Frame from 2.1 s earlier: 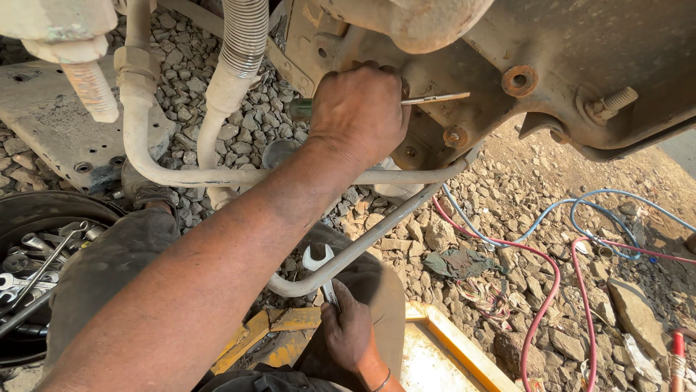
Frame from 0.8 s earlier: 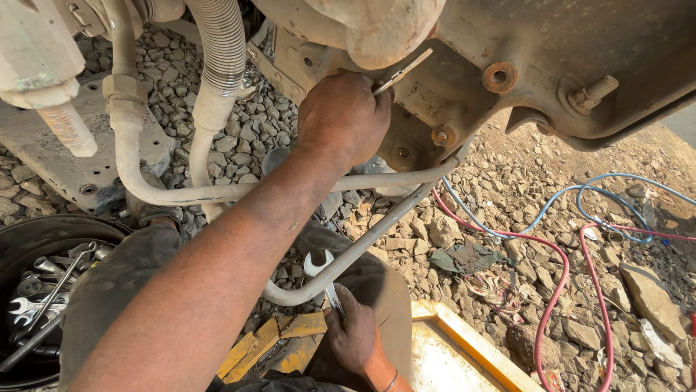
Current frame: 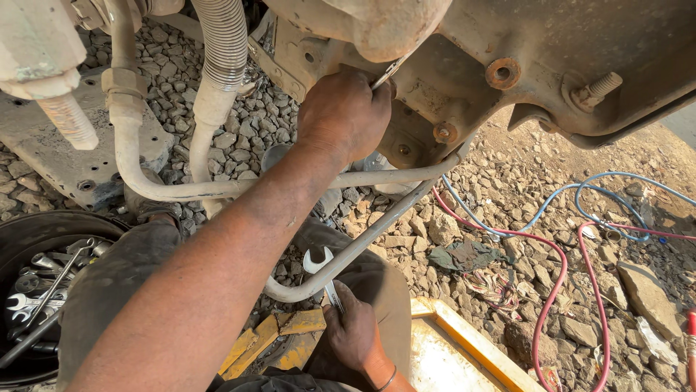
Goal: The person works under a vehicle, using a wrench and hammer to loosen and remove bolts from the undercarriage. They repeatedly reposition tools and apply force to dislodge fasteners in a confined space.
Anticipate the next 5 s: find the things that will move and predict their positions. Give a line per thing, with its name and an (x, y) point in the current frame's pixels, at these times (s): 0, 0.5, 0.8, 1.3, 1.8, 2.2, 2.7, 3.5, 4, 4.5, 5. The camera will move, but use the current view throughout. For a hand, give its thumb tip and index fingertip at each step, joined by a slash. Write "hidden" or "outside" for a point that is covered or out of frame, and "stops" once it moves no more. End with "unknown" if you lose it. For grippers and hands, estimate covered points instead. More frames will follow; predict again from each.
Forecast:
green-handled screwdriver: (377, 83) (383, 89) (384, 95) (385, 96) (384, 98) (384, 95) (383, 100) (383, 101) (353, 112) (357, 112) (372, 107)
short rusty bolt: hidden hidden hidden hidden hidden hidden (385, 89) (383, 92) (363, 98) (369, 99) (379, 95)
left hand: (389, 82)/(367, 106) (387, 91)/(371, 105) (387, 96)/(368, 91) (388, 96)/(366, 99) (386, 96)/(369, 100) (394, 100)/(370, 96) (386, 97)/(368, 99) (389, 101)/(366, 94) (374, 108)/(345, 104) (376, 97)/(353, 103) (386, 98)/(361, 111)

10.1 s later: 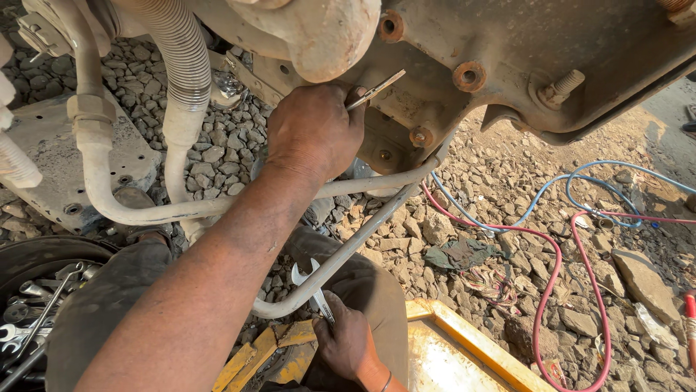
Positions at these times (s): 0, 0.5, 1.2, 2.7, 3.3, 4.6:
silver open-end wrench: (322, 303) (322, 302) (316, 304) (367, 304) (469, 270) (431, 167)
green-handled screwdriver: (353, 106) (354, 102) (362, 141) (300, 150) (291, 146) (240, 116)
short rusty bolt: (358, 94) (365, 102) (380, 118) (501, 76) stops
left hand: (362, 102)/(340, 120) (374, 100)/(338, 122) (397, 126)/(380, 117) (306, 155)/(295, 136) (302, 150)/(281, 148) (273, 103)/(265, 77)
right hand: (317, 320)/(324, 290) (317, 319)/(323, 291) (314, 325)/(322, 294) (364, 327)/(358, 298) (445, 267)/(437, 262) (438, 182)/(454, 202)

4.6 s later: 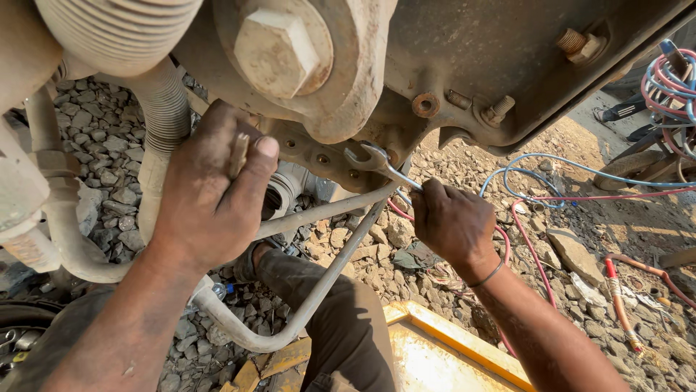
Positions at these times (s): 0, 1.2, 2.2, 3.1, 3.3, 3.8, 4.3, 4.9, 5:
silver open-end wrench: (405, 181) (404, 252) (408, 247) (421, 188) (515, 195) (444, 182) (431, 185) (431, 182) (455, 182)
green-handled screwdriver: (238, 156) (219, 359) (225, 360) stops
left hand: (270, 142)/(258, 118) (229, 347)/(228, 328) (229, 359)/(231, 338) (224, 361)/(225, 345) (226, 359)/(226, 343) stops
right hand: (413, 194)/(429, 209) (410, 223)/(420, 226) (407, 216)/(424, 220) (441, 196)/(446, 209) (488, 190)/(471, 198) (443, 191)/(448, 206) (444, 194)/(449, 208) (443, 193)/(449, 207) (449, 189)/(451, 202)

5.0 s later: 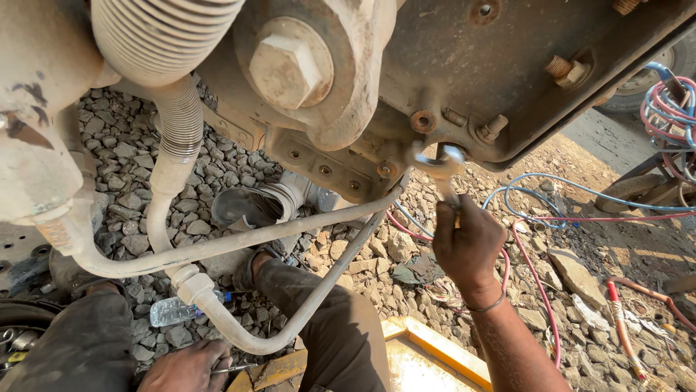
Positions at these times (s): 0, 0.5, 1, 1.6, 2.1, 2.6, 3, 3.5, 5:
silver open-end wrench: (450, 196) (429, 198) (472, 219) (480, 235) (417, 217) (414, 212) (436, 224) (395, 265) (348, 226)
left hand: (222, 369)/(220, 356) (222, 367)/(218, 358) (220, 369)/(220, 356) (221, 370)/(220, 353) (224, 368)/(227, 338) (223, 372)/(229, 343) (224, 369)/(228, 341) (221, 371)/(225, 350) (216, 378)/(219, 359)
right hand: (444, 203)/(446, 215) (440, 208)/(444, 221) (444, 210)/(439, 217) (447, 225)/(434, 229) (412, 223)/(410, 227) (417, 223)/(416, 232) (424, 224)/(420, 228) (387, 268)/(385, 274) (330, 233)/(337, 249)

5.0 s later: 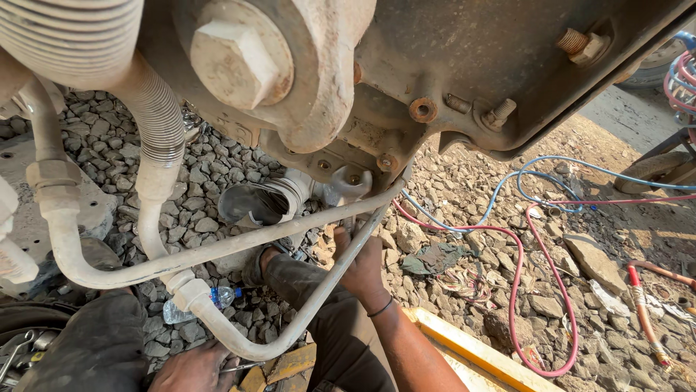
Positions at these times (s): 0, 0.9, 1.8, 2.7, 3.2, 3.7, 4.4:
silver open-end wrench: (350, 221) (329, 250) (291, 249) (287, 258) (364, 200) (319, 244) (341, 226)
left hand: (227, 375)/(229, 355) (228, 373)/(226, 358) (237, 367)/(237, 333) (233, 374)/(235, 340) (227, 375)/(229, 356) stops
right hand: (332, 230)/(341, 245) (338, 275)/(339, 277) (313, 263)/(321, 264) (316, 251)/(328, 262) (331, 231)/(338, 246) (312, 250)/(326, 257) (324, 241)/(336, 250)

